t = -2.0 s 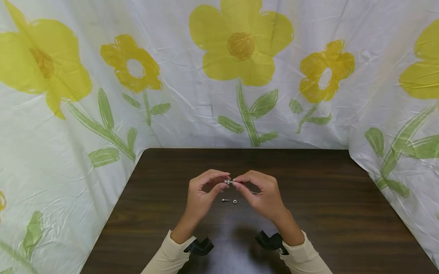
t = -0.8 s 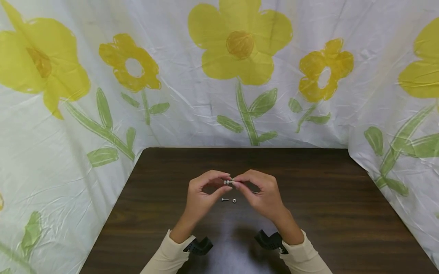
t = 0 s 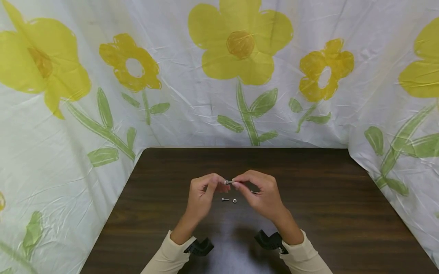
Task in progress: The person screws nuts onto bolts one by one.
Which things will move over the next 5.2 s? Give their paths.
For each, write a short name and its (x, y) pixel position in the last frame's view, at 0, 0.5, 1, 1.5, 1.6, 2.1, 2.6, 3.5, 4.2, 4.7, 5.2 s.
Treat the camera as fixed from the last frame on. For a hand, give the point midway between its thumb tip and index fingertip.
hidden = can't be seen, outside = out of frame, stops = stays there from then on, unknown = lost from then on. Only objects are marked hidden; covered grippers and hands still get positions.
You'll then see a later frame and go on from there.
small silver bolt: (230, 182) (230, 182) (230, 182) (229, 182) (229, 182) (230, 181) (222, 179) (205, 185) (199, 197) stops
small silver hex nut: (227, 182) (226, 183) (226, 182) (226, 182) (226, 182) (226, 181) (220, 179) (203, 185) (197, 197) stops
left hand: (221, 181) (226, 184) (226, 183) (226, 184) (226, 184) (225, 182) (218, 180) (198, 184) (194, 196) stops
right hand: (230, 184) (231, 183) (230, 184) (231, 183) (231, 183) (230, 182) (223, 182) (203, 185) (199, 198) stops

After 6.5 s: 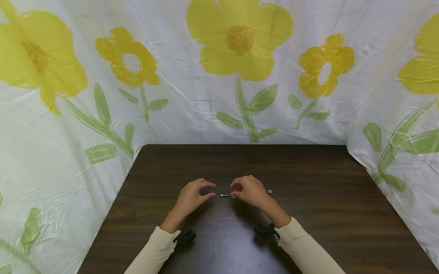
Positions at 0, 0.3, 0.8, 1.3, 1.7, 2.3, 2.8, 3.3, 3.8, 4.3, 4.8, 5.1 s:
small silver bolt: (224, 196) (224, 196) (224, 196) (224, 196) (224, 196) (224, 192) (229, 183) (233, 180) (234, 180) (237, 178) stops
small silver hex nut: (233, 197) (233, 197) (233, 197) (233, 198) (233, 194) (236, 189) (238, 183) (238, 181) (238, 181) (241, 179) stops
left hand: (213, 191) (215, 193) (218, 197) (220, 197) (220, 197) (220, 191) (224, 183) (229, 182) (230, 181) (233, 178) stops
right hand: (228, 192) (231, 196) (230, 200) (230, 200) (230, 195) (232, 190) (234, 185) (234, 184) (233, 182) (237, 180) stops

